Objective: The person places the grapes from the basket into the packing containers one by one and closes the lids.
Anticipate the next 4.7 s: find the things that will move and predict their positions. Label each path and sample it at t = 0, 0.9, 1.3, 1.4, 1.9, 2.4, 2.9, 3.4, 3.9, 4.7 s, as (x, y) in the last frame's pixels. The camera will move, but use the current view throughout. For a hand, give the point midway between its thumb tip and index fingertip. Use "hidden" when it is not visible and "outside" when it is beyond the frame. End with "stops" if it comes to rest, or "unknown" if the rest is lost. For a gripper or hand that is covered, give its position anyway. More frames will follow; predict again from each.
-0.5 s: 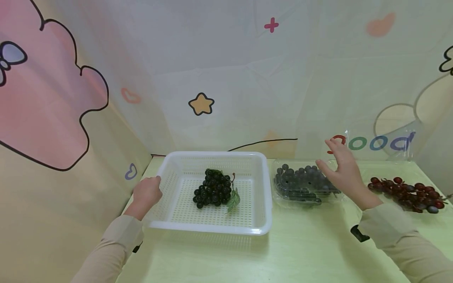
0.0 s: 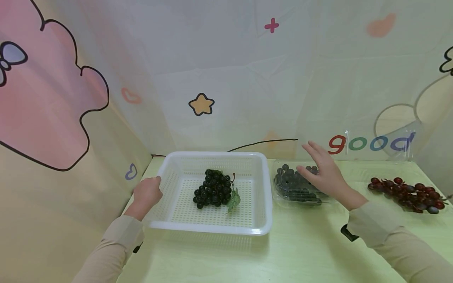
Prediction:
right hand: (297, 156) (263, 167) (250, 170) (249, 170) (239, 175) unknown

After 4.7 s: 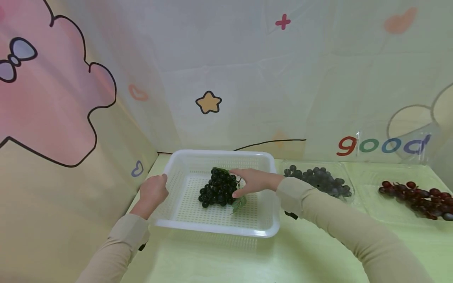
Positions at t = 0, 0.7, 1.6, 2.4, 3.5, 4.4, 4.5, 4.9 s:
right hand: (232, 179) (221, 168) (219, 166) (218, 177) stops

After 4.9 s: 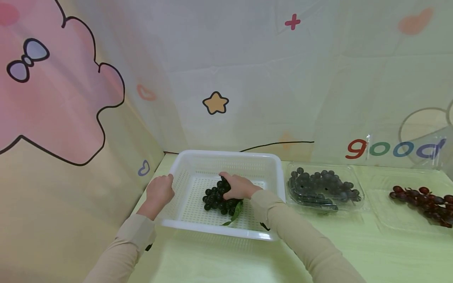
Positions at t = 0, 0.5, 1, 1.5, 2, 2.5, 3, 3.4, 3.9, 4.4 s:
dark green grape bunch with leaf: (223, 197) (222, 195) (222, 192) (223, 188) (224, 184) (225, 180) (231, 173) (235, 171) (245, 168) (263, 161)
right hand: (224, 182) (222, 179) (221, 176) (223, 171) (225, 167) (227, 162) (232, 155) (236, 153) (247, 149) (264, 143)

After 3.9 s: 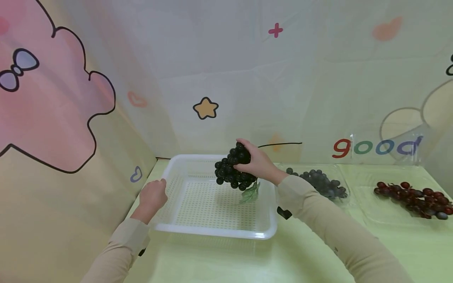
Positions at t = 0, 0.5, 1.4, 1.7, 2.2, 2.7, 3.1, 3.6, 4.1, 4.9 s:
dark green grape bunch with leaf: (236, 169) (252, 162) (278, 160) (288, 161) (303, 164) (318, 167) (333, 167) (359, 168) (378, 172) (392, 184)
right hand: (237, 151) (253, 145) (279, 143) (288, 144) (305, 146) (321, 147) (337, 147) (362, 148) (381, 153) (398, 166)

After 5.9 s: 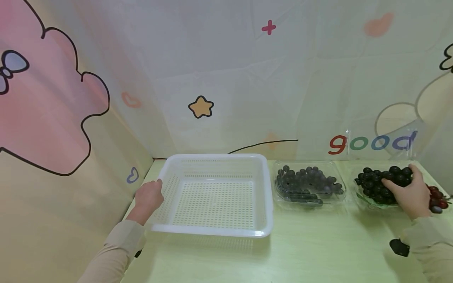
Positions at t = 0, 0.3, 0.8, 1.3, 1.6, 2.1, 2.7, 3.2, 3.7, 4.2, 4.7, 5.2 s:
left hand: (165, 188) (165, 188) (166, 188) (166, 189) (166, 189) (166, 188) (165, 188) (166, 188) (166, 187) (172, 180) (193, 175) (214, 178)
right hand: (389, 169) (387, 171) (385, 173) (384, 176) (385, 176) (391, 177) (383, 179) (384, 180) (385, 182) (388, 183) (398, 184) (410, 186)

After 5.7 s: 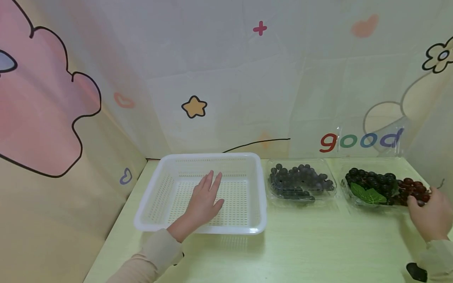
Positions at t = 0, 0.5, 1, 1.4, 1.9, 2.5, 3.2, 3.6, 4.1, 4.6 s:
clear plastic clamshell container: (377, 187) (377, 187) (377, 188) (377, 189) (377, 191) (377, 193) (378, 194) (377, 194) (378, 196) (379, 199)
left hand: (225, 184) (243, 187) (257, 192) (266, 192) (283, 194) (310, 209) (323, 220) (328, 218) (343, 220) (354, 221)
right hand: (413, 189) (416, 197) (415, 199) stops

